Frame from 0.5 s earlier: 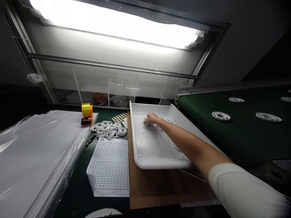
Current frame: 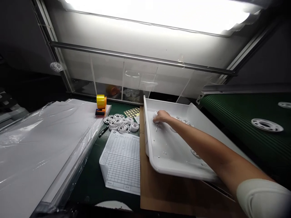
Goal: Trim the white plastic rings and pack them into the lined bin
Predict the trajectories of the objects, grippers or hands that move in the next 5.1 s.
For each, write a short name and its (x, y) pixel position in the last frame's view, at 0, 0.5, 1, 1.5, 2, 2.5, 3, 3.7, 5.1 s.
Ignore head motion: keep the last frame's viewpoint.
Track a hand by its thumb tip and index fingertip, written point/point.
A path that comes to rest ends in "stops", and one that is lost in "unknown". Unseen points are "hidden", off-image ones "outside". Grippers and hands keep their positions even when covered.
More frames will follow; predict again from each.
stack of white plastic rings: (156, 117) (165, 110) outside outside outside outside outside outside outside
right hand: (154, 118)/(157, 117) (160, 114)/(164, 114) unknown

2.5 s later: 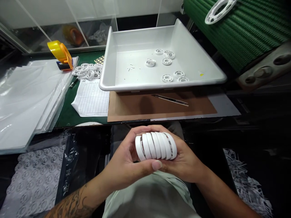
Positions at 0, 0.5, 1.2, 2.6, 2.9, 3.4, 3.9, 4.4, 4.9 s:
stack of white plastic rings: (156, 147) (154, 145) (156, 151) (151, 149) (155, 153) (161, 157) (158, 156) stops
left hand: (164, 165)/(153, 132) (163, 153)/(152, 135) (168, 171)/(154, 137) (162, 161)/(149, 130) (169, 168)/(153, 138) (149, 161)/(147, 133) (156, 166)/(148, 142) (162, 171)/(150, 139) (161, 177)/(153, 146)
right hand: (151, 166)/(145, 132) (147, 160)/(145, 132) (149, 164)/(144, 135) (153, 164)/(142, 137) (145, 170)/(148, 128) (151, 164)/(152, 133) (148, 167)/(148, 135) (151, 174)/(149, 133) (153, 183)/(148, 136)

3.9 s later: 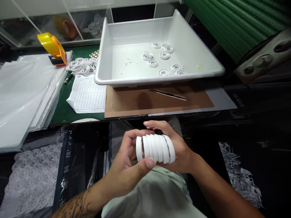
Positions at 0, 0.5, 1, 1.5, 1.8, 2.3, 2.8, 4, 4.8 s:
stack of white plastic rings: (156, 149) (154, 149) (155, 150) (155, 150) (156, 150) (152, 150) (152, 151) (178, 132) (174, 128)
left hand: (154, 158)/(146, 136) (159, 164)/(148, 133) (159, 169)/(151, 139) (161, 167)/(149, 136) (159, 169)/(154, 138) (138, 147)/(145, 141) (146, 160)/(147, 137) (155, 171)/(149, 142) (150, 167)/(140, 132)
right hand: (146, 160)/(146, 128) (148, 167)/(146, 127) (150, 176)/(145, 129) (147, 163)/(144, 128) (151, 173)/(147, 127) (149, 182)/(145, 126) (147, 160)/(144, 127) (166, 146)/(167, 143) (162, 136)/(159, 134)

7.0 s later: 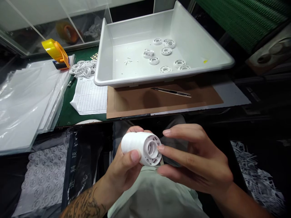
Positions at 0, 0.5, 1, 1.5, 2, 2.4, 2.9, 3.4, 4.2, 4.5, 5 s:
stack of white plastic rings: (142, 148) (140, 147) (141, 144) (139, 146) (139, 147) (143, 146) (139, 145) (139, 146) (142, 144) (142, 144) (188, 132)
left hand: (137, 149)/(141, 131) (138, 149)/(140, 131) (142, 144)/(141, 132) (138, 144)/(141, 132) (138, 146)/(141, 134) (141, 144)/(144, 134) (125, 135)/(144, 134) (125, 136)/(146, 135) (137, 133)/(150, 133) (139, 135)/(153, 134) (135, 130)/(148, 130)
right hand: (162, 163)/(160, 150) (160, 155)/(157, 156) (152, 159)/(150, 150) (191, 133)/(175, 129) (176, 158)/(163, 149) (149, 165)/(151, 156) (185, 137)/(170, 133) (170, 158)/(160, 148) (195, 114)/(179, 120) (183, 135)/(174, 132) (187, 141)/(174, 132)

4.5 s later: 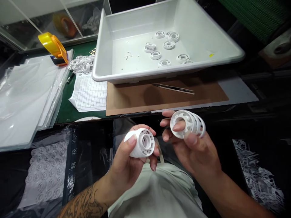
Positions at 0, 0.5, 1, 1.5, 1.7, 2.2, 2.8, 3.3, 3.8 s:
stack of white plastic rings: (142, 142) (191, 130) (188, 140) (155, 147) (193, 133) (183, 149) (181, 152) (165, 156) (184, 137)
left hand: (138, 133)/(153, 132) (134, 128)/(149, 128) (130, 129)/(149, 128) (140, 143)/(153, 129) (128, 131)/(148, 130) (133, 132)/(148, 130) (133, 142)/(147, 128) (140, 147)/(149, 132) (123, 133)/(153, 128)
right hand: (186, 133)/(176, 131) (191, 141)/(176, 131) (161, 156)/(162, 144) (144, 160)/(148, 137) (186, 153)/(174, 139) (155, 162)/(157, 151) (147, 165)/(154, 151) (140, 168)/(146, 149) (169, 152)/(168, 132)

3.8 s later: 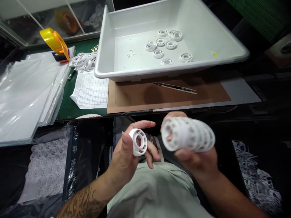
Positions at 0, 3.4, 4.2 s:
stack of white plastic rings: (187, 134) (139, 137) (115, 143)
left hand: (126, 129)/(155, 126) (142, 145)/(136, 135) (119, 152)/(116, 134)

